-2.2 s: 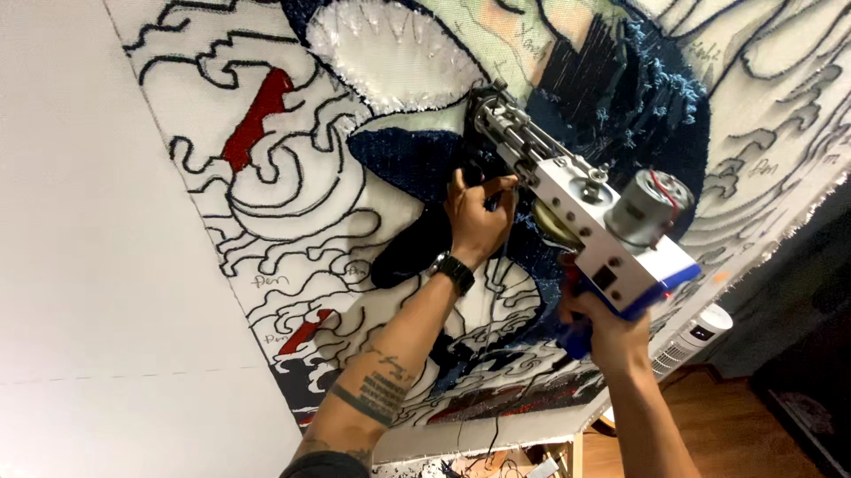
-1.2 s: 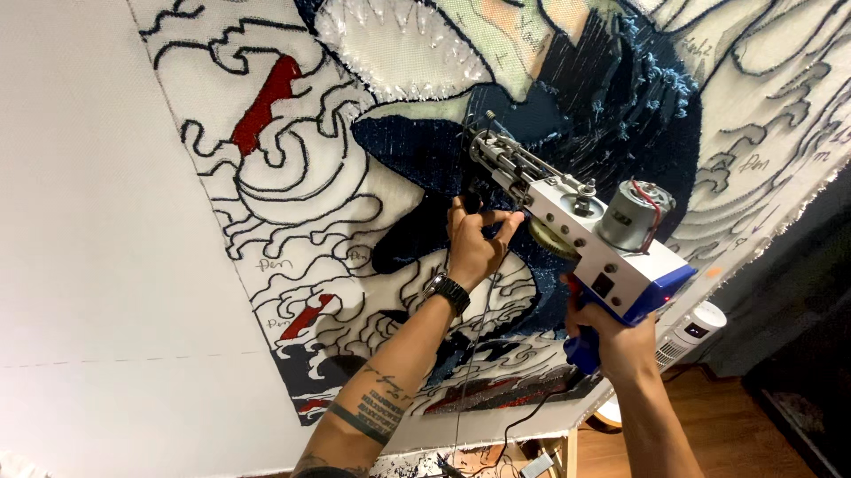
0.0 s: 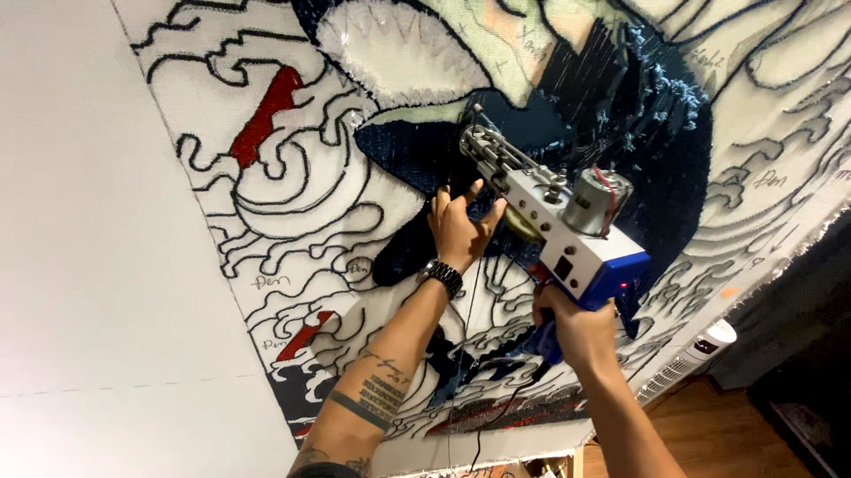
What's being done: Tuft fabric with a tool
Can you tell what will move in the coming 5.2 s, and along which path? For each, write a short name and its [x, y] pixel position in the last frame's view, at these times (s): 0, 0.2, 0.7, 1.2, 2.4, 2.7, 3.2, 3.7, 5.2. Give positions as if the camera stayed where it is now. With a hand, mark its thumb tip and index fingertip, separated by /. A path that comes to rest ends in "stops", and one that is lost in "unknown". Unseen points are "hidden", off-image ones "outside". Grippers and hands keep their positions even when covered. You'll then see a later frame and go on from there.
white and blue tufting gun: [558, 226] [551, 220] [558, 205] [572, 193] [611, 273] [592, 259] [571, 238] [547, 221] [574, 217]
left hand: [502, 204]/[479, 186] [499, 203]/[477, 179] [504, 189]/[479, 164] [514, 167]/[490, 150] [519, 248]/[522, 244] [508, 247]/[511, 242] [502, 226]/[500, 222] [496, 203]/[484, 190] [507, 191]/[502, 186]
right hand: [536, 294]/[537, 316] [533, 297]/[535, 317] [543, 277]/[538, 297] [552, 264]/[540, 254] [590, 364]/[586, 322] [584, 354]/[579, 312] [563, 311]/[557, 312] [531, 306]/[539, 320] [556, 293]/[561, 276]

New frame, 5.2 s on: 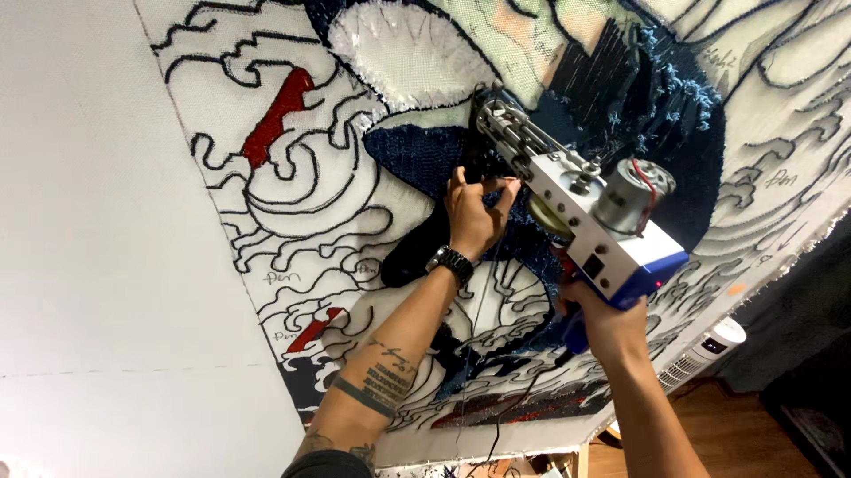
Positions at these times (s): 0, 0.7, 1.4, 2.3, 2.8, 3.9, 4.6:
white and blue tufting gun: [585, 212] [615, 262] [592, 233] [562, 215] [563, 210] [604, 226] [640, 258]
left hand: [517, 185]/[513, 180] [530, 237]/[527, 238] [517, 227]/[512, 225] [517, 202]/[493, 183] [514, 198]/[494, 172] [525, 193]/[519, 196] [544, 234]/[542, 234]
right hand: [564, 289]/[570, 272] [605, 355]/[609, 321] [576, 317]/[577, 308] [536, 285]/[538, 313] [542, 276]/[547, 304] [586, 305]/[584, 264] [632, 357]/[621, 306]

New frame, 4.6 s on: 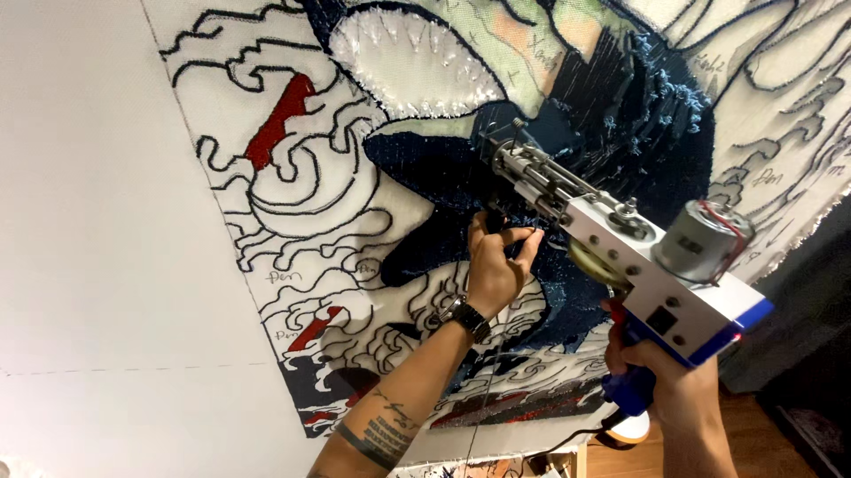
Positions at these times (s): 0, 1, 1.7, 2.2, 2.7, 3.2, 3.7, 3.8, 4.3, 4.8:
white and blue tufting gun: [632, 259] [552, 211] [559, 202] [561, 183] [602, 245] [629, 256] [604, 245] [599, 241] [537, 217] [551, 215]
left hand: [540, 236]/[538, 236] [506, 203]/[490, 187] [514, 188]/[493, 169] [514, 171]/[493, 155] [518, 206]/[517, 204] [535, 233]/[535, 234] [522, 230]/[524, 233] [521, 228]/[522, 230] [495, 209]/[488, 185] [504, 196]/[489, 180]
right hand: [625, 354]/[614, 305] [530, 282]/[534, 293] [532, 270]/[538, 278] [536, 249]/[531, 258] [580, 329]/[575, 290] [611, 349]/[614, 295] [593, 328]/[599, 287] [589, 320]/[594, 284] [513, 281]/[519, 274] [524, 285]/[521, 291]

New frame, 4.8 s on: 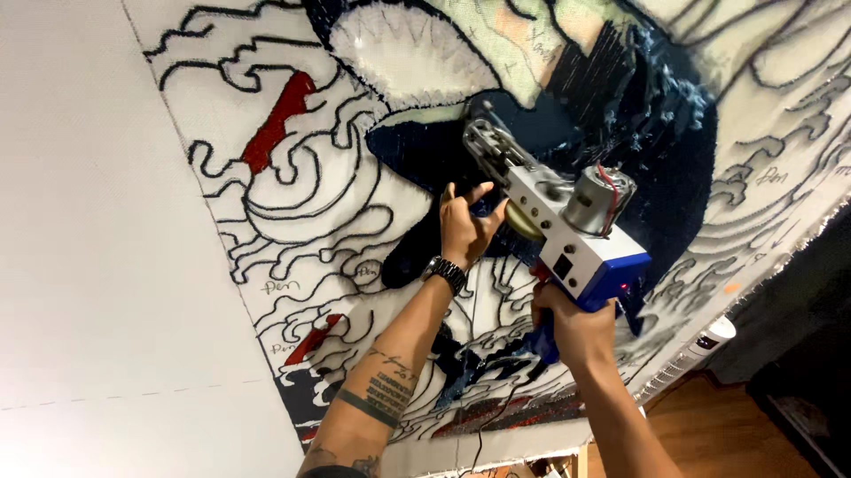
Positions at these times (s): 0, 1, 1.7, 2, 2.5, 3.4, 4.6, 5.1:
white and blue tufting gun: [558, 223] [606, 247] [619, 264] [609, 258] [555, 242] [546, 231] [555, 220] [575, 216]
left hand: [507, 205]/[490, 188] [515, 208]/[519, 203] [532, 238]/[532, 236] [526, 237]/[526, 237] [503, 218]/[502, 213] [497, 212]/[478, 196] [506, 202]/[480, 181] [520, 198]/[498, 181]
right hand: [537, 299]/[535, 305] [587, 335]/[581, 300] [608, 348]/[616, 304] [601, 350]/[600, 311] [524, 312]/[530, 329] [516, 289]/[505, 281] [521, 279]/[519, 283] [533, 287]/[545, 302]

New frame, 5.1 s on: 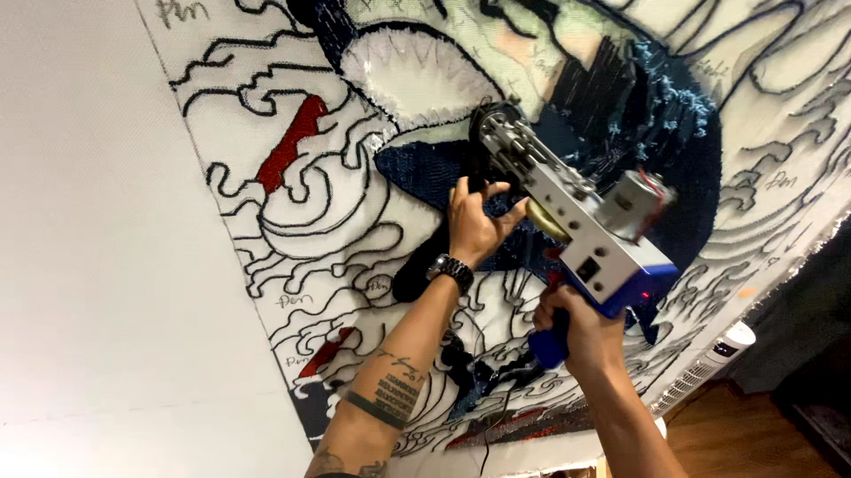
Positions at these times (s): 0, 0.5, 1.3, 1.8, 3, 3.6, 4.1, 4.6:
white and blue tufting gun: [582, 223] [648, 292] [680, 338] [679, 336] [608, 331] [563, 437] [568, 457] [599, 409]
left hand: [527, 207]/[504, 190] [556, 247]/[556, 246] [596, 303]/[590, 303] [600, 305]/[590, 300] [526, 367]/[526, 368] [422, 379]/[431, 371] [495, 392]/[490, 379] [500, 433]/[496, 422]
right hand: [543, 295]/[555, 309] [626, 380]/[608, 330] [676, 440]/[667, 400] [673, 437]/[674, 426] [657, 400]/[663, 404] [625, 442]/[595, 411] outside/[627, 473] outside/[628, 477]

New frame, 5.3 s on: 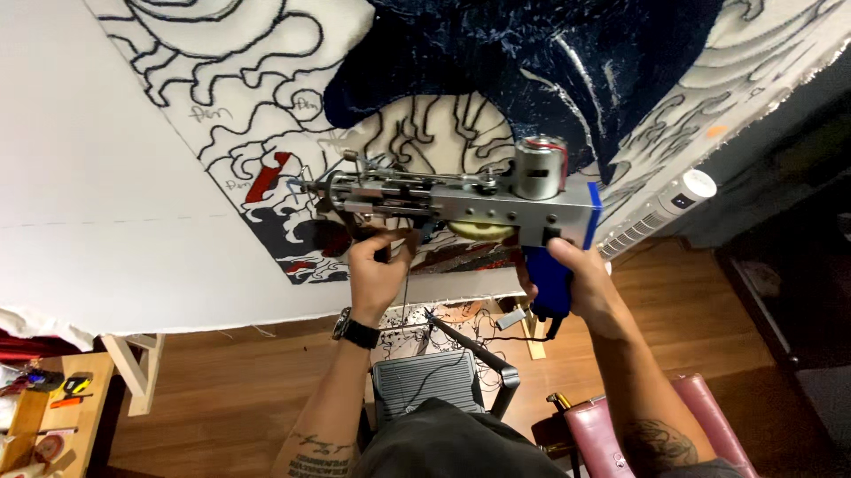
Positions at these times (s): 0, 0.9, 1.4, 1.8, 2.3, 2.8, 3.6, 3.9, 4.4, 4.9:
white and blue tufting gun: [485, 210] [507, 221] [525, 217] [568, 209] [610, 218] [623, 236] [632, 223] [646, 224] [625, 207] [638, 159]
left hand: [414, 239]/[416, 235] [431, 237]/[429, 231] [436, 231]/[434, 225] [431, 225]/[439, 237] [416, 155]/[421, 139] [423, 160]/[428, 147] [347, 67]/[355, 84] [397, 112]/[399, 112] [500, 178]/[503, 177] [503, 141]/[465, 127]
right hand: [544, 243]/[531, 233] [534, 277]/[538, 305] [554, 270]/[556, 297] [591, 267]/[565, 258] [625, 279]/[603, 276] [638, 297]/[615, 291] [649, 298]/[626, 278] [657, 292]/[645, 274] [632, 276]/[611, 250] [633, 234]/[612, 213]

